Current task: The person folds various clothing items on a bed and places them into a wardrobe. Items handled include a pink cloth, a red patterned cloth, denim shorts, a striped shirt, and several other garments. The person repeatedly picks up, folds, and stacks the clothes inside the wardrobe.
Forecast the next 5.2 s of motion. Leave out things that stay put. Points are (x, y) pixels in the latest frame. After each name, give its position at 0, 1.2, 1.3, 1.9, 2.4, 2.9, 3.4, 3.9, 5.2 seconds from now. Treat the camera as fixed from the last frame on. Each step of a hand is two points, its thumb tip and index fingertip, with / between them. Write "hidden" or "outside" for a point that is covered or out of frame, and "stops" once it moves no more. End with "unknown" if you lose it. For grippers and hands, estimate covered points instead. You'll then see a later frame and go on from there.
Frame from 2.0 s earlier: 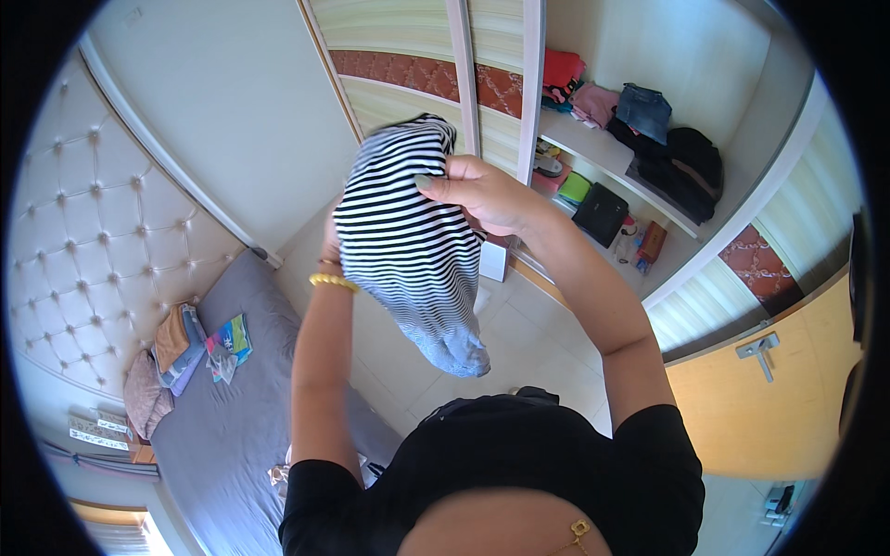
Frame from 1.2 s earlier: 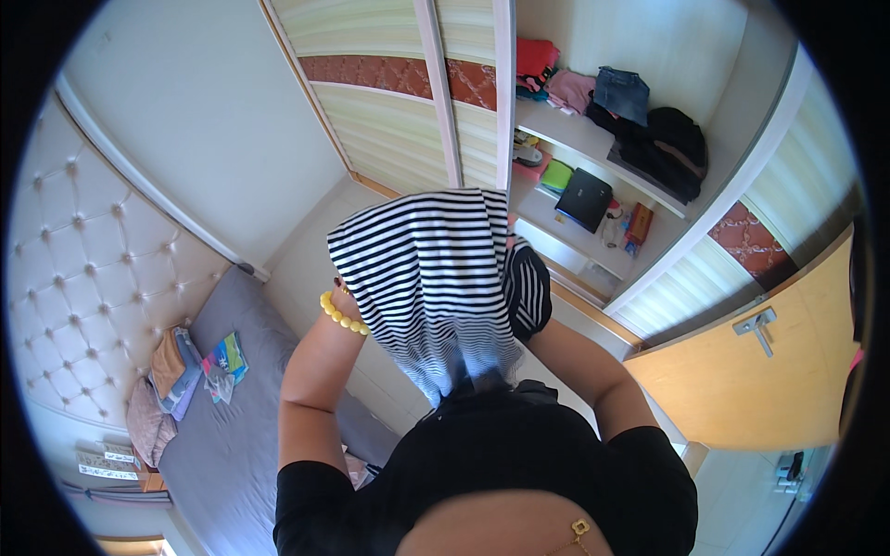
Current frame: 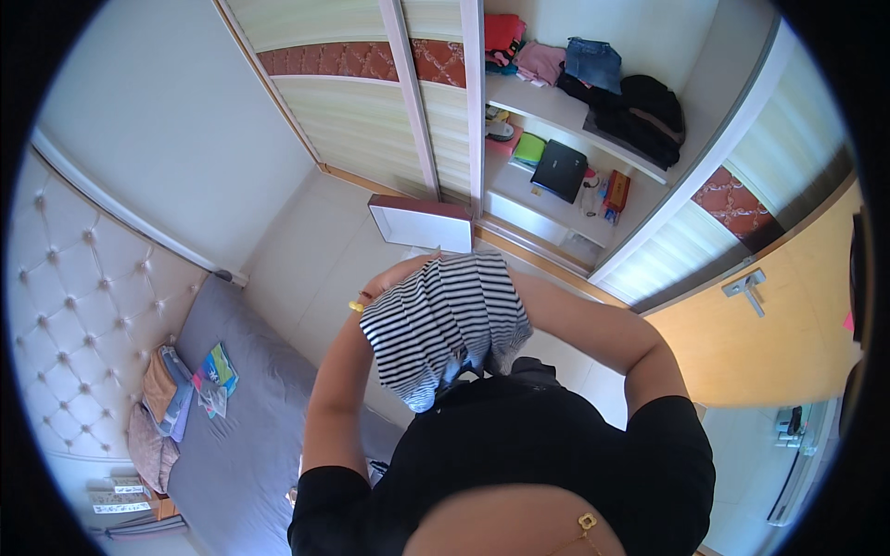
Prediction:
black and white striped shirt: (442, 322) (462, 305) (472, 298) (579, 168) (652, 70) (664, 86) (663, 83) (663, 86) (668, 40)
large folded black garment: hidden hidden hidden hidden hidden hidden hidden (629, 139) (671, 77)
folded brown garment: hidden hidden hidden (658, 122) (658, 122) (658, 122) (662, 110) (661, 114) (662, 48)
left hand: (436, 261)/(457, 260) (441, 299)/(458, 297) (452, 288)/(470, 287) (515, 164)/(538, 171) (632, 70)/(623, 55) (642, 126)/(658, 102) (645, 103)/(659, 97) (637, 108)/(655, 98) (637, 43)/(646, 36)
right hand: (467, 268)/(448, 280) (493, 290)/(507, 250) (507, 314)/(508, 286) (592, 187)/(589, 186) (674, 80)/(676, 83) (655, 159)/(659, 157) (654, 141)/(654, 145) (651, 134)/(648, 140) (677, 69)/(686, 74)

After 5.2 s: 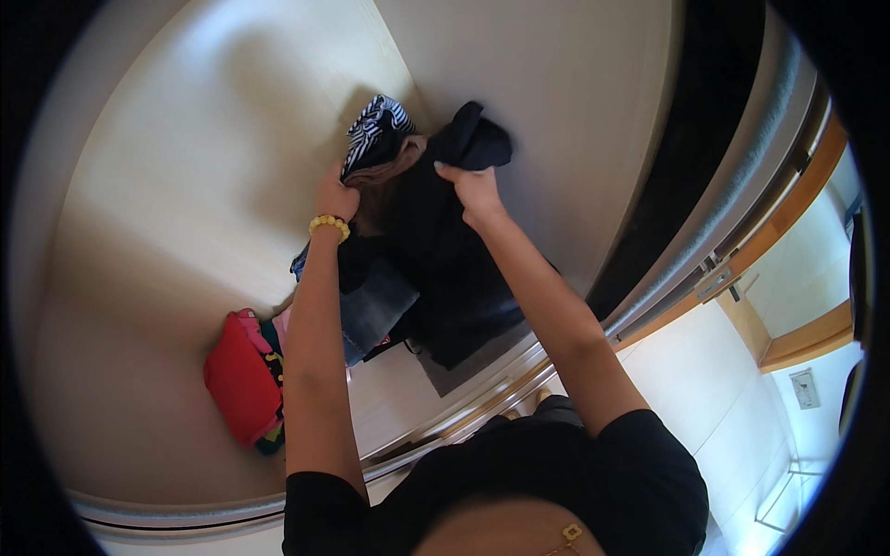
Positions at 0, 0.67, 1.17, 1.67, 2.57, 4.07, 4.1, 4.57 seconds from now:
black and white striped shirt: (375, 132) (445, 234) (451, 238) stops
large folded black garment: (442, 188) (331, 130) (350, 286) (366, 283) (358, 292) stops
small black garment: hidden hidden hidden hidden hidden (180, 367) (196, 368) (240, 392)
folded brown garment: (389, 165) (474, 314) stops
left hand: (351, 184)/(347, 156) (493, 289)/(483, 257) (325, 304)/(317, 297) (339, 302)/(319, 294) (323, 323)/(334, 318) (382, 458)/(379, 449) (385, 458)/(382, 448) (394, 415)/(385, 402)
right hand: (438, 165)/(449, 149) (312, 84)/(316, 68) (361, 330)/(373, 336) (456, 257)/(455, 227) (402, 343)/(390, 330) (220, 386)/(216, 383) (243, 392)/(232, 387) (360, 320)/(344, 297)

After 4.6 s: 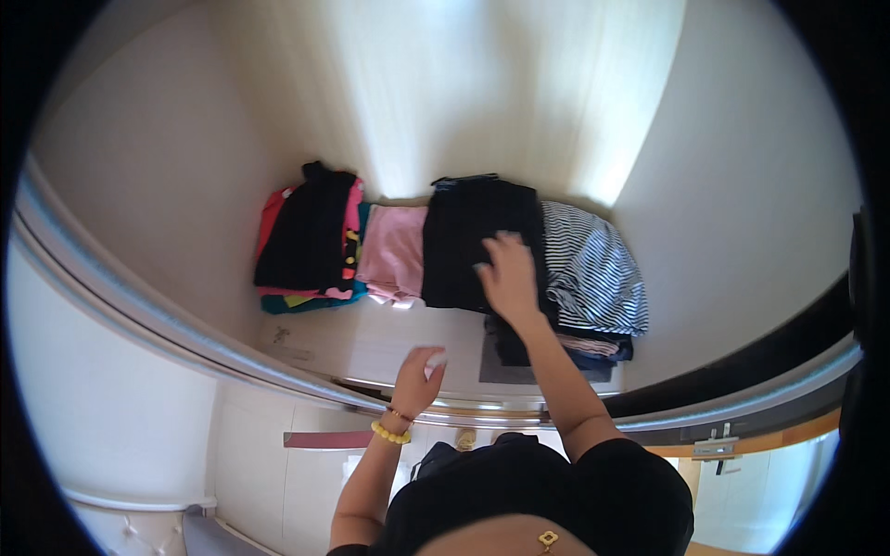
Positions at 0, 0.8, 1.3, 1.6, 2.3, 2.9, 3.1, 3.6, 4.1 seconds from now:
left hand: (440, 366)/(442, 349) (482, 408)/(484, 388) (454, 527)/(446, 513) outside outside outside outside outside unknown
right hand: (483, 269)/(490, 241) (564, 280)/(582, 261) (539, 335)/(552, 309) (454, 430)/(452, 416) outside outside outside unknown

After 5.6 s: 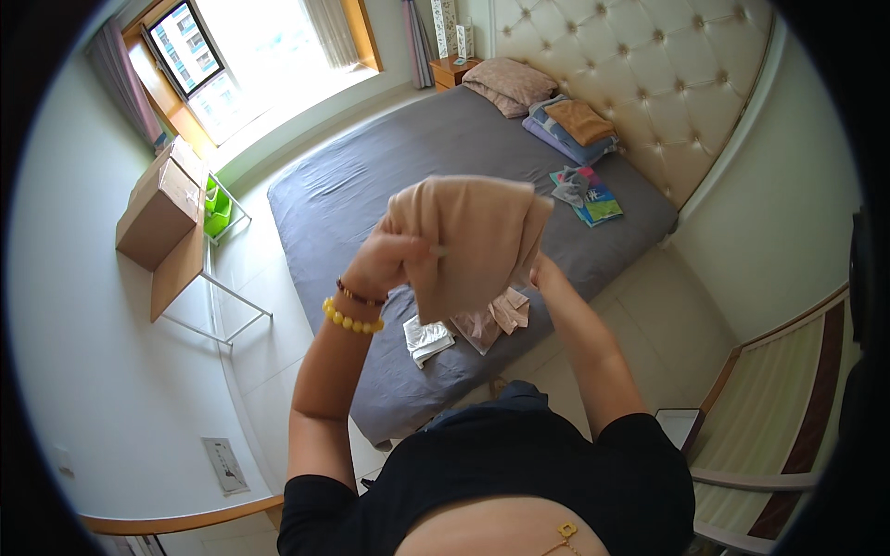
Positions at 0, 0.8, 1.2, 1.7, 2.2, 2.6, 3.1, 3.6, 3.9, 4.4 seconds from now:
beige trousers: (466, 243) (409, 160) (411, 212) (479, 281) (542, 352) (639, 382) (624, 484) outside outside hidden
left hand: (429, 251)/(446, 202) (321, 131)/(341, 94) (292, 122)/(308, 101) (457, 273)/(456, 229) (520, 413)/(540, 399) (564, 348)/(582, 367) (642, 456)/(639, 478) (700, 531)/(681, 552) outside unknown
right hand: (509, 227)/(496, 230) (463, 310)/(458, 300) (572, 292)/(534, 284) (555, 281)/(510, 267) (568, 351)/(566, 333) (600, 415)/(614, 380) (662, 532)/(686, 532) outside outside unknown

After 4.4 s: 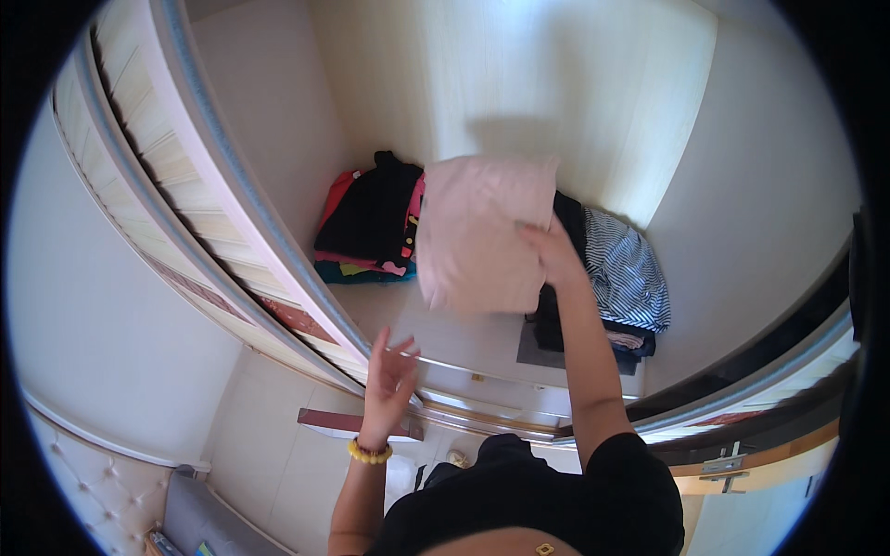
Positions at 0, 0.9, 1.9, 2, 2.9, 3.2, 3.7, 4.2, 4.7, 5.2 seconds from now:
beige trousers: (483, 234) (545, 220) hidden hidden hidden hidden hidden hidden hidden (528, 258)
left hand: (415, 374)/(388, 328) (450, 415)/(444, 401) outside outside outside outside outside unknown
right hand: (519, 229)/(519, 202) (539, 229)/(541, 211) outside outside outside outside unknown

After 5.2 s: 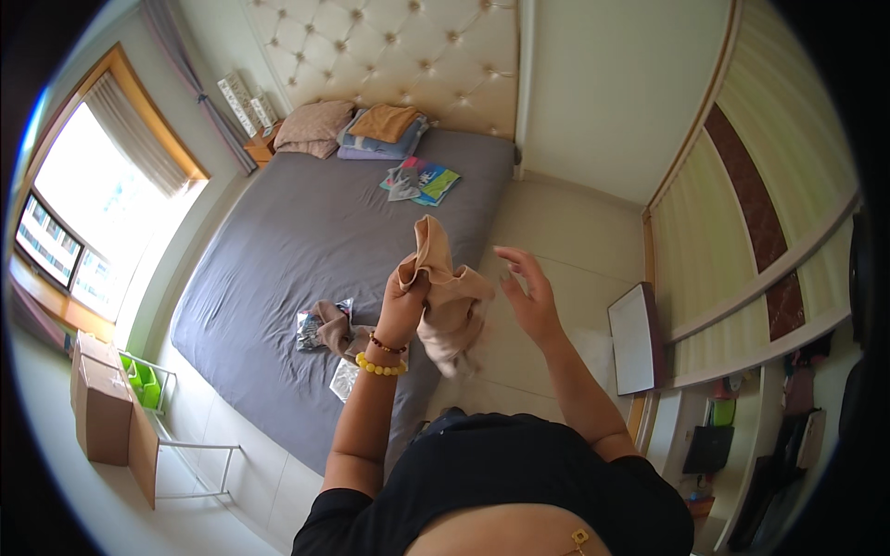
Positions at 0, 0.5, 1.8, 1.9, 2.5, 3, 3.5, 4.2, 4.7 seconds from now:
beige long-sleeved top: (445, 295) (563, 339) (611, 279) (614, 273) (645, 284) (679, 321) (744, 394) (781, 435) (769, 449)
left hand: (429, 271)/(437, 254) (550, 318)/(543, 314) (533, 210)/(540, 208) (543, 200)/(549, 201) (600, 194)/(606, 182) (670, 236)/(682, 239) (758, 314)/(758, 321) (792, 355)/(789, 354) (796, 421)/(794, 431)
right hand: (501, 282)/(502, 251) (576, 282)/(565, 277) (703, 274)/(699, 266) (704, 271)/(698, 263) (721, 255)/(716, 249) (749, 312)/(748, 309) (787, 433)/(790, 424) (804, 472)/(798, 474) (792, 433)/(791, 431)

